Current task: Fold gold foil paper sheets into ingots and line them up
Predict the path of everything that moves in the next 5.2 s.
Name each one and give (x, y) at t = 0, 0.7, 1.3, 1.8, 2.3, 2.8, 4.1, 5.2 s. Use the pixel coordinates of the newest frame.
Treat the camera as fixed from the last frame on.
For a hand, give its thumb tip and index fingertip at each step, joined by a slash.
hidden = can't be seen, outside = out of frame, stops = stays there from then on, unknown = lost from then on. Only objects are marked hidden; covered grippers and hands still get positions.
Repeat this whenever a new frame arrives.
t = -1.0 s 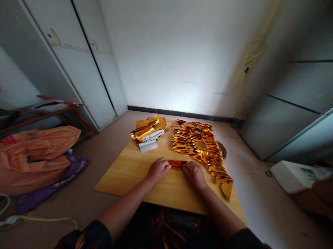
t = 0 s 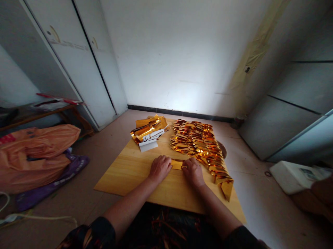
gold foil paper sheet: (177, 165) (177, 164) (177, 164) (178, 164) (178, 166) (179, 168) (178, 170) (178, 172)
left hand: (170, 165)/(170, 164) (173, 165)/(172, 167) (170, 166)/(172, 166) (168, 167)/(172, 167) (167, 170)/(171, 171) (170, 170)/(171, 166) (166, 173)/(174, 172) (172, 171)/(173, 172)
right hand: (186, 167)/(184, 166) (183, 166)/(184, 167) (186, 168)/(185, 167) (188, 168)/(185, 167) (191, 171)/(186, 173) (189, 174)/(188, 170) (187, 179)/(184, 177) (182, 166)/(181, 160)

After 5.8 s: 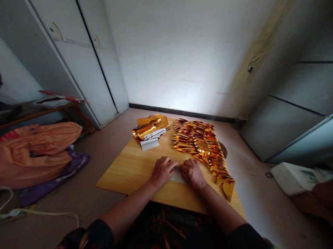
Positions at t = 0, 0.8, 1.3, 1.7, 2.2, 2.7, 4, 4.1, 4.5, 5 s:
left hand: (172, 170)/(177, 164) (173, 173)/(176, 170) (171, 178)/(175, 173) (173, 174)/(174, 177) (178, 178)/(177, 178) (178, 177)/(176, 179) (176, 182)/(181, 179) (176, 182)/(181, 179) (177, 182)/(180, 181) (178, 185)/(179, 183)
right hand: (182, 170)/(179, 169) (182, 181)/(180, 178) (182, 186)/(181, 177) (183, 181)/(181, 177) (183, 181)/(181, 177) (184, 185)/(182, 176) (187, 174)/(182, 176) (187, 174)/(182, 175) (187, 175)/(184, 174) (192, 175)/(185, 171)

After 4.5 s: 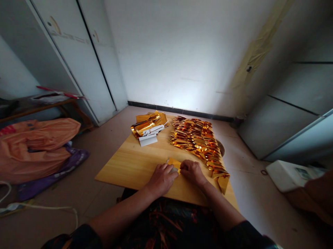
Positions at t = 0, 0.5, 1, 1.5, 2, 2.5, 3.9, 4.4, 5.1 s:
gold foil paper sheet: (176, 166) (176, 166) (175, 165) (173, 165) (172, 164) (171, 164) stops
left hand: (174, 177)/(177, 176) (175, 180)/(176, 178) (173, 170)/(173, 171) (170, 169)/(172, 171) (169, 173)/(170, 172) (168, 170)/(169, 172) (164, 176)/(171, 172) (165, 176)/(170, 174) (166, 167)/(169, 169)
right hand: (184, 170)/(181, 169) (189, 170)/(183, 167) (181, 173)/(178, 174) (175, 175)/(173, 174) (174, 173)/(172, 171) (175, 172)/(171, 170) (174, 168)/(175, 170) (177, 167)/(174, 167) (174, 169)/(173, 170)

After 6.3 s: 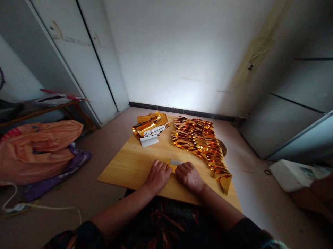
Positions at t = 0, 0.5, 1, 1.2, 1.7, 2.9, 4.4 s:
left hand: (170, 170)/(168, 173) (168, 170)/(169, 171) (169, 173)/(172, 170) (169, 175)/(174, 171) (170, 176)/(174, 172) (171, 175)/(176, 169) (171, 164)/(173, 165)
right hand: (177, 172)/(178, 175) (180, 171)/(179, 172) (179, 167)/(180, 168) (180, 167)/(180, 170) (180, 165)/(181, 167) (180, 167)/(180, 165) (180, 172)/(176, 166)

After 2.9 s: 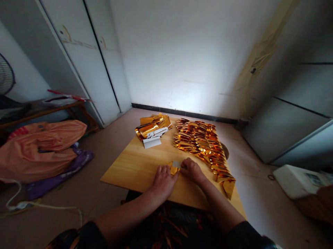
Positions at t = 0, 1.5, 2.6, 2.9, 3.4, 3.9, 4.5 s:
left hand: (173, 177)/(177, 171) (173, 166)/(175, 167) (174, 171)/(175, 168) (173, 175)/(174, 169) (174, 172)/(176, 168) stops
right hand: (182, 169)/(182, 168) (181, 175)/(178, 169) (178, 173)/(176, 173) (178, 174)/(178, 178) (177, 169)/(177, 171) (176, 169)/(177, 169) (185, 169)/(182, 168)

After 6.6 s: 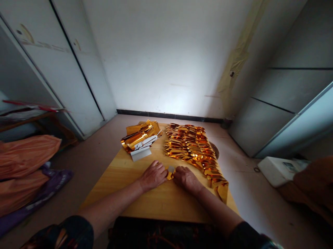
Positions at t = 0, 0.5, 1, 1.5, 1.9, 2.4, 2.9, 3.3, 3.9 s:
left hand: (168, 176)/(166, 174) (168, 172)/(165, 173) (165, 172)/(168, 171) (165, 171)/(167, 174) (165, 170)/(168, 172) stops
right hand: (175, 177)/(177, 179) (175, 174)/(175, 176) (177, 173)/(176, 175) (179, 172)/(178, 174) (180, 172)/(178, 174) (180, 171)/(180, 173) (180, 168)/(181, 170) (180, 169)/(181, 170) (182, 170)/(181, 170)

